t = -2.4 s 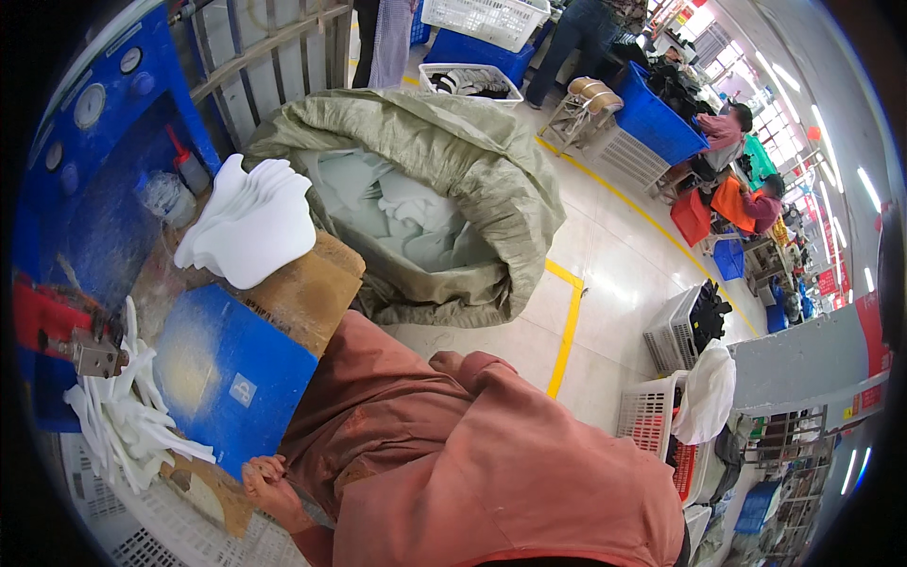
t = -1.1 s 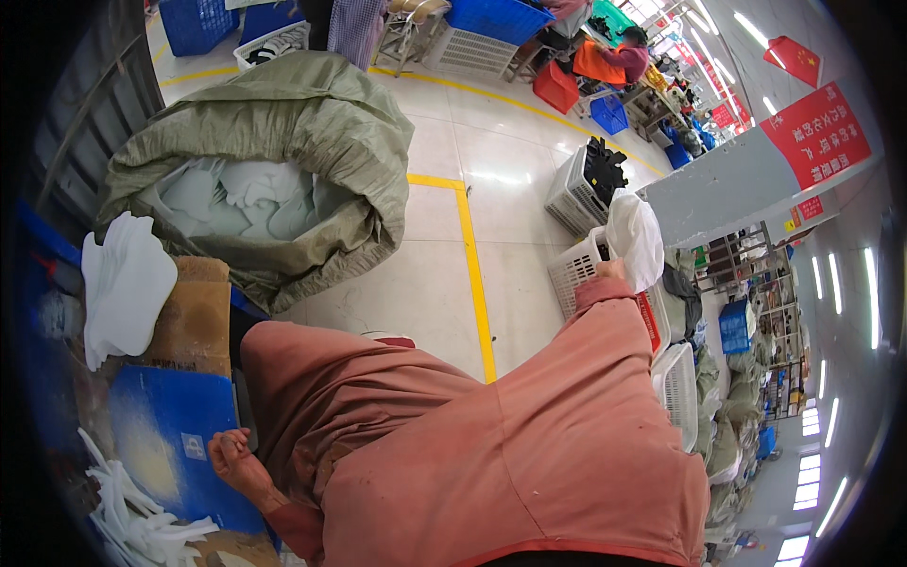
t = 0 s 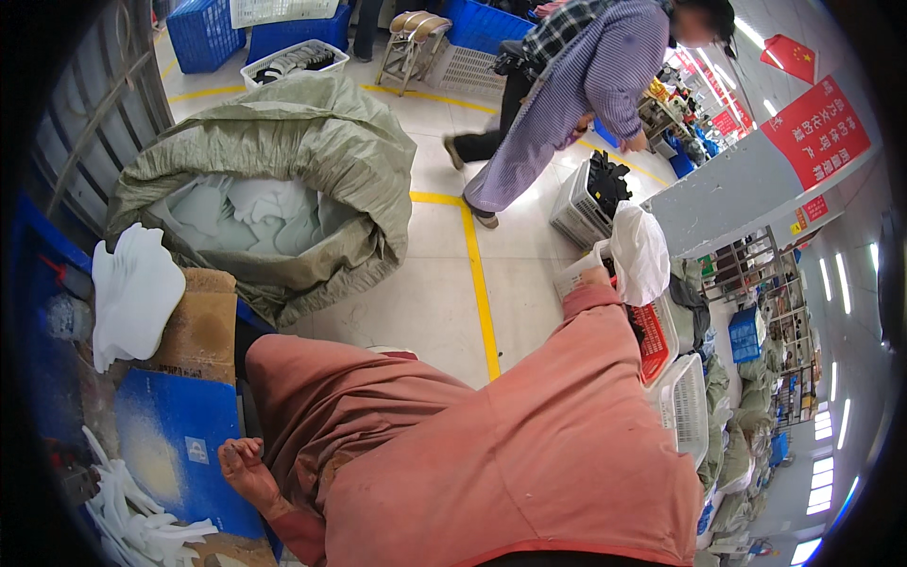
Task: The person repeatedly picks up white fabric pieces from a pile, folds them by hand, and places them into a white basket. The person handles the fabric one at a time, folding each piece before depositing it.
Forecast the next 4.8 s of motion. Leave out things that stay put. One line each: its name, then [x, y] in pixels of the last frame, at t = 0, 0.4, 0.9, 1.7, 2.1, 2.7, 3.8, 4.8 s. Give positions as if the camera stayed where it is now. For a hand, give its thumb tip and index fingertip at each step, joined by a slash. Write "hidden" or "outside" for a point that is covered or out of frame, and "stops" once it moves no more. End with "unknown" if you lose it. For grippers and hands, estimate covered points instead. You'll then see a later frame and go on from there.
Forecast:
left hand: [226, 445]/[240, 452] [245, 439]/[248, 421] [269, 419]/[232, 400] [275, 424]/[227, 411] [280, 436]/[235, 421] [278, 460]/[262, 446] [259, 466]/[252, 455] [259, 473]/[252, 469]
right hand: [569, 273]/[574, 271] [349, 296]/[342, 294] [241, 424]/[227, 417] [235, 423]/[223, 418] [237, 422]/[241, 429] [255, 448]/[257, 452] [263, 459]/[261, 469] [253, 448]/[264, 457]

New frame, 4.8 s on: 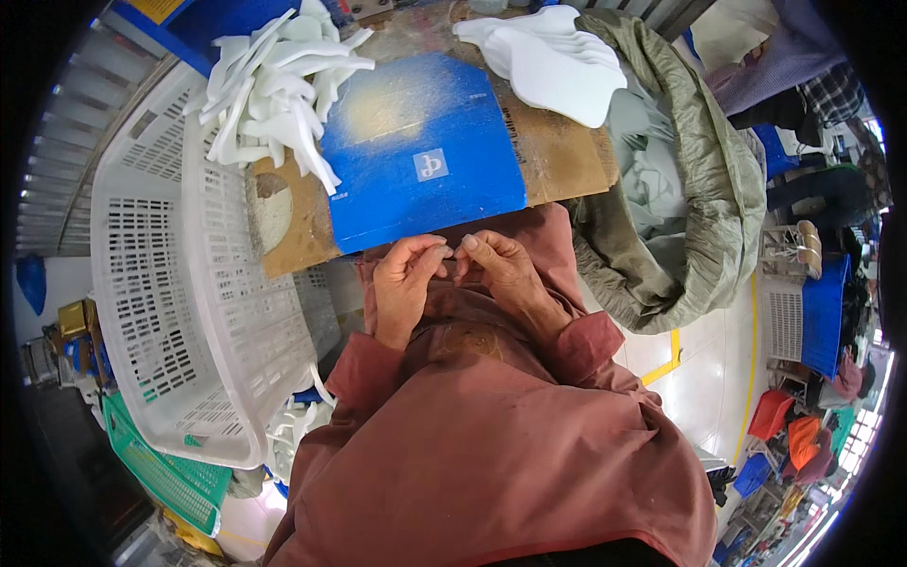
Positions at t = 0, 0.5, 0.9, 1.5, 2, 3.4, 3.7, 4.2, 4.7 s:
white shaped fabric piece: [553, 78] [553, 78] [553, 78] [553, 78] [553, 78] [483, 111] [395, 179] [340, 167] [351, 142]
left hand: [439, 250]/[441, 242] [405, 249]/[411, 244] [334, 296]/[329, 292] [339, 307]/[328, 300] [326, 310]/[309, 286] [447, 121]/[449, 102] [354, 189]/[343, 162] [281, 185]/[266, 160] [282, 156]/[276, 130]
right hand: [469, 241]/[460, 254] [475, 239]/[462, 245] [452, 250]/[442, 259] [420, 270]/[408, 272] [471, 237]/[451, 226] [554, 138]/[534, 91] [504, 140]/[501, 102] [395, 100]/[383, 99] [411, 75]/[398, 70]

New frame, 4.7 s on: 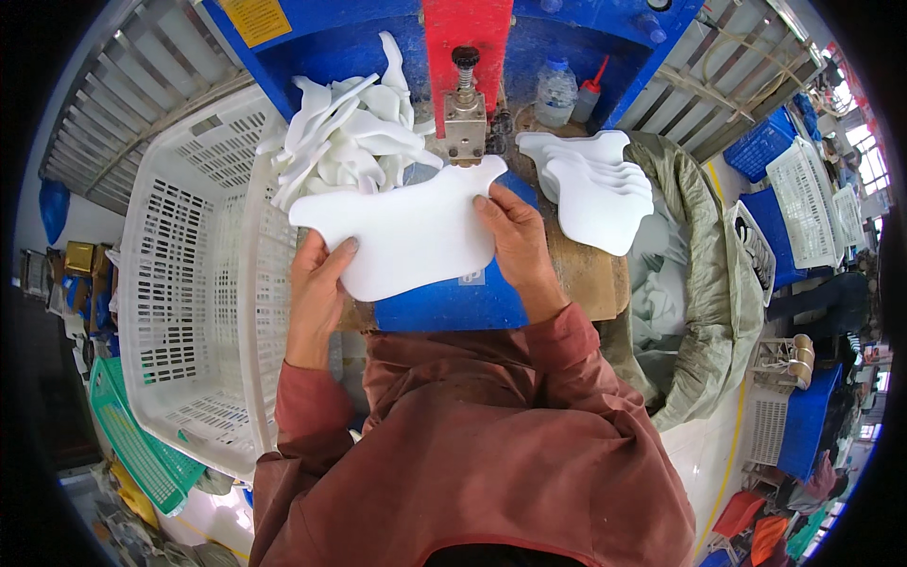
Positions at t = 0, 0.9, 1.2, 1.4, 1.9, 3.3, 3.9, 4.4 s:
white shaped fabric piece: [408, 234] [432, 201] [458, 208] [480, 201] [498, 212] [482, 290] [475, 291] [460, 292]
narrow white foam strip: hidden hidden hidden hidden hidden [305, 97] [269, 117] [441, 330]
left hand: [353, 243]/[349, 213] [367, 199]/[370, 185] [390, 205]/[395, 189] [413, 195]/[417, 178] [431, 204]/[432, 179] [301, 132]/[287, 110] [241, 161]/[239, 136] [415, 333]/[422, 314]
right hand: [478, 200]/[467, 187] [511, 171]/[502, 166] [535, 184]/[525, 175] [558, 185]/[549, 174] [570, 201]/[566, 187] [558, 275]/[559, 265] [513, 300]/[510, 276] [466, 370]/[448, 326]

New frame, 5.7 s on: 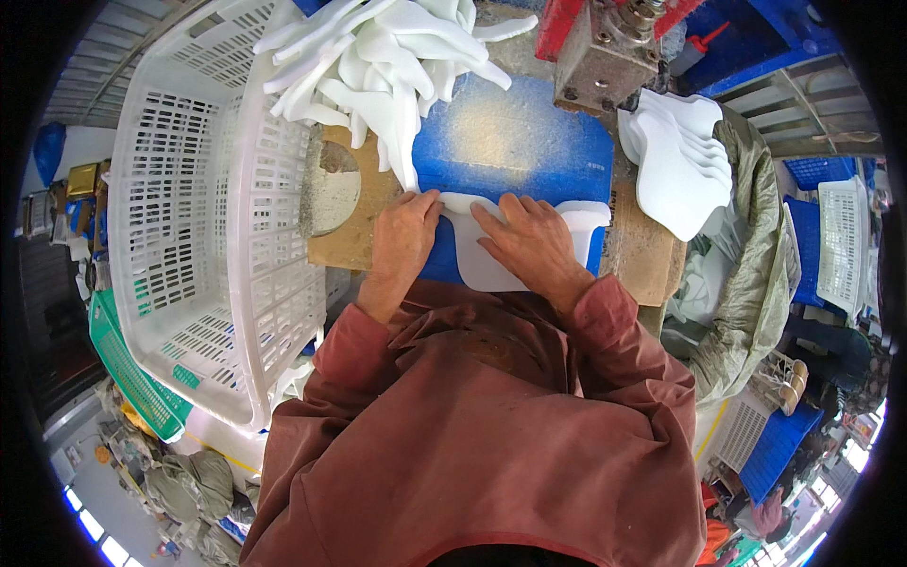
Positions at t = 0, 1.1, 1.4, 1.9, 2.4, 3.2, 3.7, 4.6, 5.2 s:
white shaped fabric piece: [505, 258] [505, 258] [536, 267] [537, 262] [545, 259] [539, 246] [538, 244] [509, 244] [566, 321]
narrow white foam strip: [489, 210] [509, 213] [526, 226] [523, 222] [529, 220] [516, 217] [515, 218] [520, 215] [532, 231]
left hand: [438, 204]/[436, 194] [459, 199]/[459, 188] [468, 201]/[466, 183] [498, 222]/[491, 209] [525, 224]/[529, 203] [546, 244]/[556, 218] [547, 244]/[556, 218] [556, 239]/[556, 235] [503, 230]/[512, 205]
right hand: [490, 241]/[481, 207] [505, 244]/[507, 217] [584, 236]/[582, 224] [581, 212]/[581, 202] [571, 208]/[578, 197] [602, 218]/[601, 215] [600, 211]/[605, 211] [610, 226]/[608, 211] [567, 261]/[571, 253]

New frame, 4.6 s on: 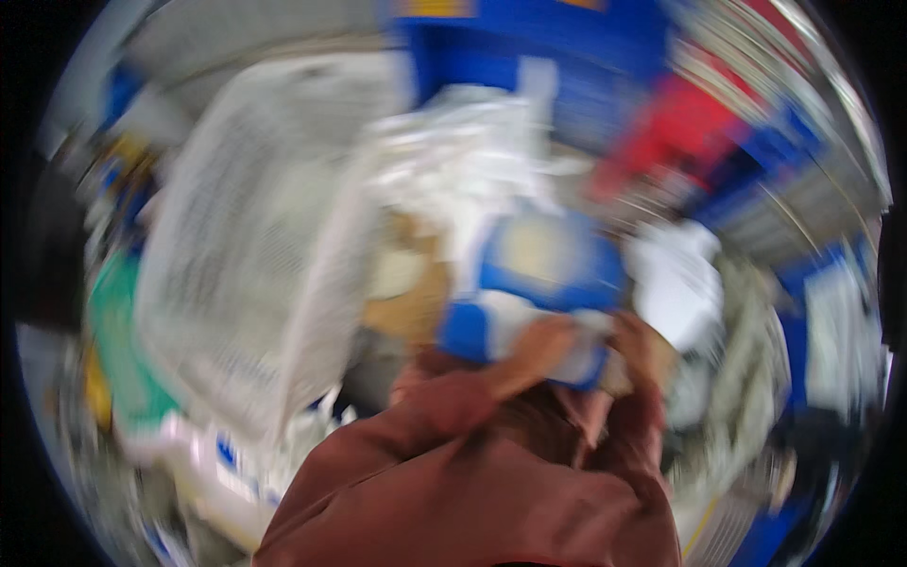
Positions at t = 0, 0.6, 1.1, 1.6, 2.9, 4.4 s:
white shaped fabric piece: [531, 335] [553, 366] [586, 410] [591, 418] [507, 376] [456, 378]
narrow white foam strip: [539, 316] [555, 322] [591, 375] hidden [514, 345] [458, 350]
left hand: [567, 337]/[567, 335] [530, 321]/[539, 303] [558, 368]/[554, 359] [540, 378]/[539, 365] [509, 355]/[518, 333] [385, 380]/[391, 347]
right hand: [612, 330]/[611, 318] [581, 343]/[585, 338] [618, 397]/[612, 382] [649, 404]/[642, 394] [530, 357]/[527, 333] [526, 309]/[517, 295]

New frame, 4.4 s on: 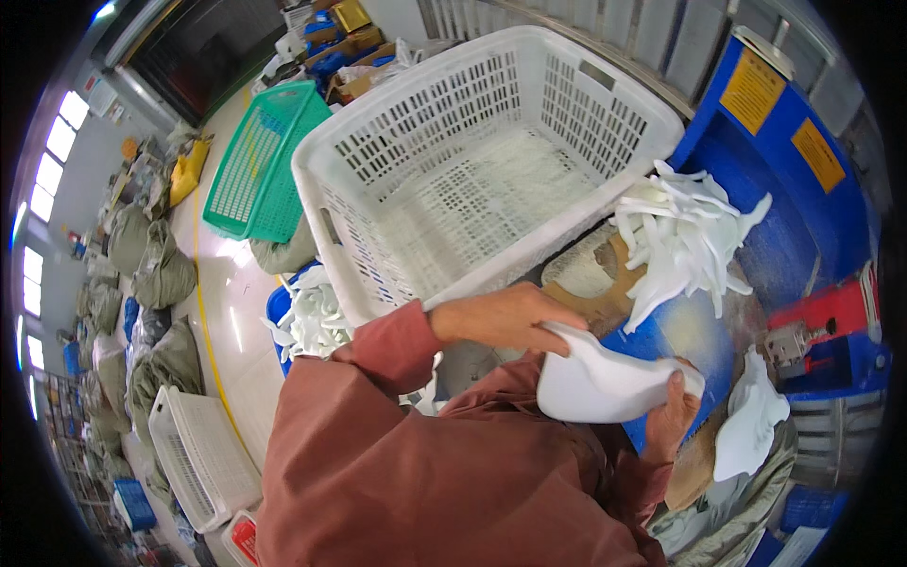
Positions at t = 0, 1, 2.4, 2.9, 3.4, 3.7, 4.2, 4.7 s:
white shaped fabric piece: [743, 432] [740, 441] [669, 340] [695, 340] [718, 361] [725, 343] [726, 375] [723, 413]
left hand: [565, 352]/[584, 331] [435, 160]/[441, 145] [638, 302]/[648, 278] [677, 298]/[684, 279] [710, 326]/[715, 317] [708, 288]/[712, 280] [713, 320]/[720, 304] [715, 362]/[725, 350]
right hand: [672, 373]/[670, 359] [707, 437]/[735, 427] [713, 363]/[707, 347] [738, 366]/[732, 355] [752, 397]/[752, 387] [761, 377]/[758, 367] [755, 410]/[758, 402] [742, 452]/[745, 446]

